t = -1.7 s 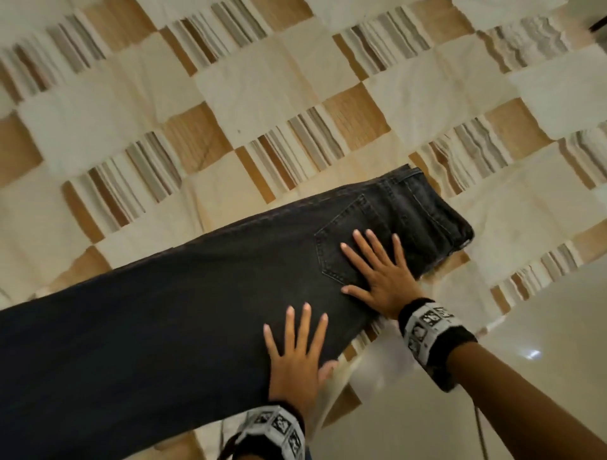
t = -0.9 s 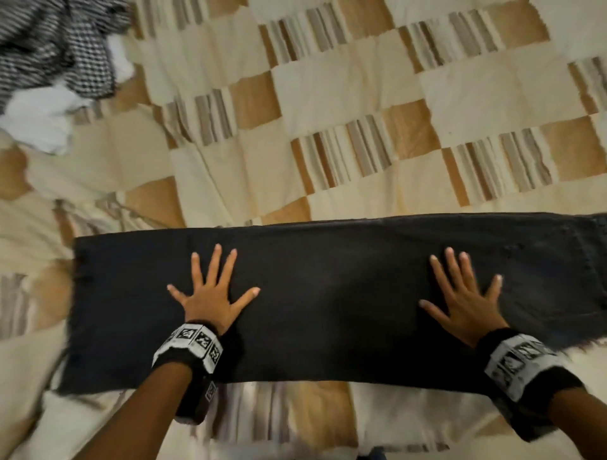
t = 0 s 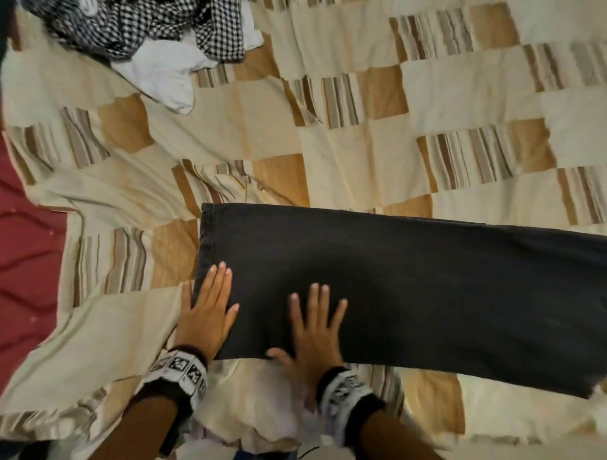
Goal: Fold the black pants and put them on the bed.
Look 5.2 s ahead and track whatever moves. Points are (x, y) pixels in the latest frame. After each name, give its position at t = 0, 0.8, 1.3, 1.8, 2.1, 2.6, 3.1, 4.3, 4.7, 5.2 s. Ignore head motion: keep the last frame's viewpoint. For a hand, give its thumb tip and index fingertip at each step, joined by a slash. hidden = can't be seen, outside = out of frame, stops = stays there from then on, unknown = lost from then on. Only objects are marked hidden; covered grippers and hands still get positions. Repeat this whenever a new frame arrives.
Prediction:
black denim pants: (465, 296) (465, 296) (462, 295) (469, 291) (364, 273) (355, 266) (358, 265) (360, 290) (358, 284) (400, 283)
left hand: (232, 310)/(226, 279) (403, 296)/(381, 264) (574, 384)/(551, 339) (465, 315)/(478, 319) (338, 283)/(333, 288) (419, 279)/(394, 272) (405, 275)/(378, 262) (460, 281)/(416, 242) (478, 283)/(471, 243) (547, 233)/(526, 224)
right hand: (267, 351)/(293, 307) outside outside outside (516, 297)/(516, 277) (542, 377)/(568, 359) (567, 382)/(574, 372) (546, 221)/(542, 223) (583, 400)/(566, 395) (567, 394)/(568, 407)

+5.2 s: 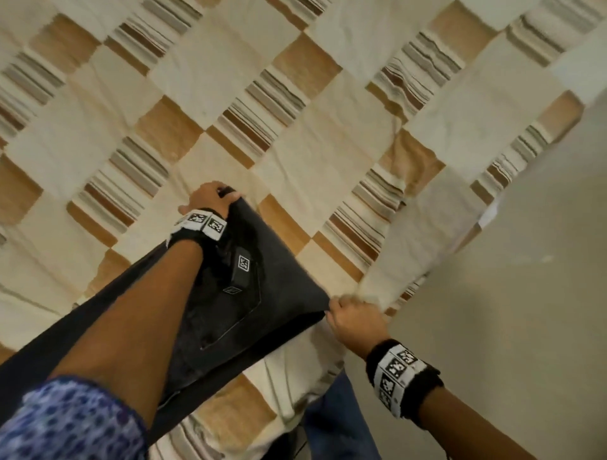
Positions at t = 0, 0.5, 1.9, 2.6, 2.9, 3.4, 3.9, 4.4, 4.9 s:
black denim pants: (204, 308) (148, 335) (83, 384) (51, 455) (58, 448) (48, 443) (44, 450) outside outside
left hand: (238, 191)/(228, 192) (226, 224)/(219, 203) (130, 378)/(138, 357) outside outside outside (160, 415)/(150, 429) outside (142, 399)/(95, 426)
right hand: (332, 310)/(345, 315) (318, 314)/(337, 306) outside/(7, 384) outside outside outside (67, 313)/(78, 311) (50, 377)/(34, 361) (67, 376)/(57, 345)

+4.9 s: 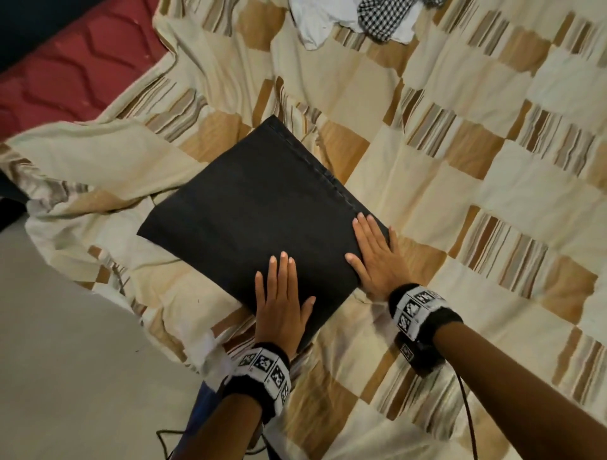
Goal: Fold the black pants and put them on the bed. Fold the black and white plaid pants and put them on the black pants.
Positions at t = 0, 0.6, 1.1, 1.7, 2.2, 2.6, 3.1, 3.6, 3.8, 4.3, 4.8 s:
black denim pants: (270, 228) (270, 228) (270, 228) (274, 235) (328, 271) (567, 259) outside stops
black and white plaid pants: (387, 15) (387, 15) (387, 15) (387, 15) (387, 15) (387, 15) (387, 15) (387, 15) (387, 15) outside outside
left hand: (312, 304)/(287, 264) (256, 258)/(212, 228) (228, 225)/(199, 196) (229, 258)/(212, 264) (349, 284)/(314, 267) outside (490, 200)/(495, 167) (263, 90)/(256, 43) (244, 97)/(228, 35) (245, 82)/(236, 50) (241, 70)/(231, 38)
right hand: (349, 252)/(356, 222) (299, 222)/(301, 197) (221, 193)/(229, 170) (306, 185)/(324, 195) (421, 276)/(430, 261) outside outside (415, 88)/(428, 70) (375, 41)/(390, 19) outside outside

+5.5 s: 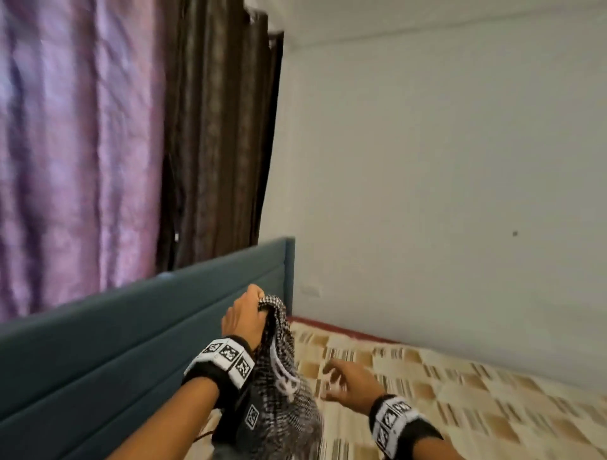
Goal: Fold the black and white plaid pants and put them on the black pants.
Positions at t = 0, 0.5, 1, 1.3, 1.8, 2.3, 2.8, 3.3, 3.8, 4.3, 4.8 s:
black and white plaid pants: (280, 403) (341, 393) (311, 355) (295, 346) (296, 376) (310, 399) (339, 394) (316, 435) (307, 423) (327, 397) (237, 443)
left hand: (259, 310)/(262, 302) (375, 251)/(351, 236) (244, 118)/(212, 106) (189, 99)/(162, 76) (132, 141)/(146, 136) (321, 182)/(264, 194) (359, 182)/(366, 191) (319, 223)/(307, 206) (263, 362)/(274, 319) (245, 412)/(248, 397) (99, 398)/(115, 379)
right hand: (309, 398)/(320, 376) (417, 381)/(389, 316) (482, 280)/(504, 282) (499, 157)/(538, 155) (566, 96)/(597, 82) (367, 190)/(396, 185) (362, 185)/(362, 155) (339, 239)/(337, 228) (327, 182)/(326, 160) (383, 123)/(406, 110) (338, 184)/(349, 182)

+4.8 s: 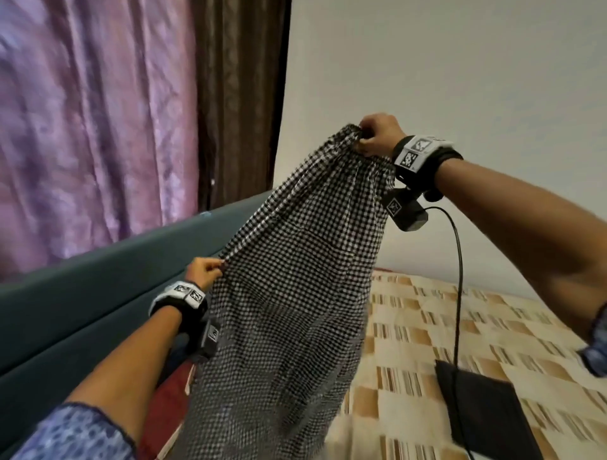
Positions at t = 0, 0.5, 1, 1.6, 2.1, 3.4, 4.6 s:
black and white plaid pants: (289, 308) (200, 273) (276, 349) outside outside outside outside
left hand: (216, 275)/(220, 266) (123, 269)/(118, 257) (222, 431)/(219, 423) outside outside outside (266, 389)/(261, 387)
right hand: (359, 144)/(365, 142) (274, 140)/(278, 140) (380, 284)/(372, 275) outside outside outside (412, 442)/(413, 442)

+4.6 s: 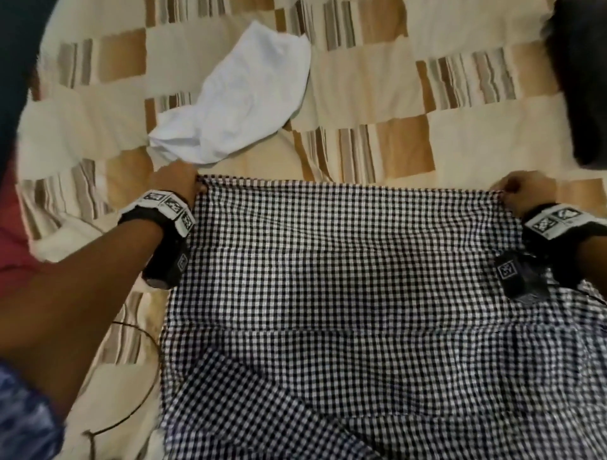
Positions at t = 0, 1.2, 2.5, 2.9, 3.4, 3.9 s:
black and white plaid pants: (360, 322) (380, 346) (398, 367) (388, 332) stops
left hand: (200, 186)/(188, 186) outside outside outside/(252, 422) (281, 458)/(259, 414) (293, 459)/(265, 392)
right hand: (506, 191)/(503, 188) (296, 453)/(304, 406) outside outside/(402, 414) outside/(336, 411) (554, 442)/(581, 403)

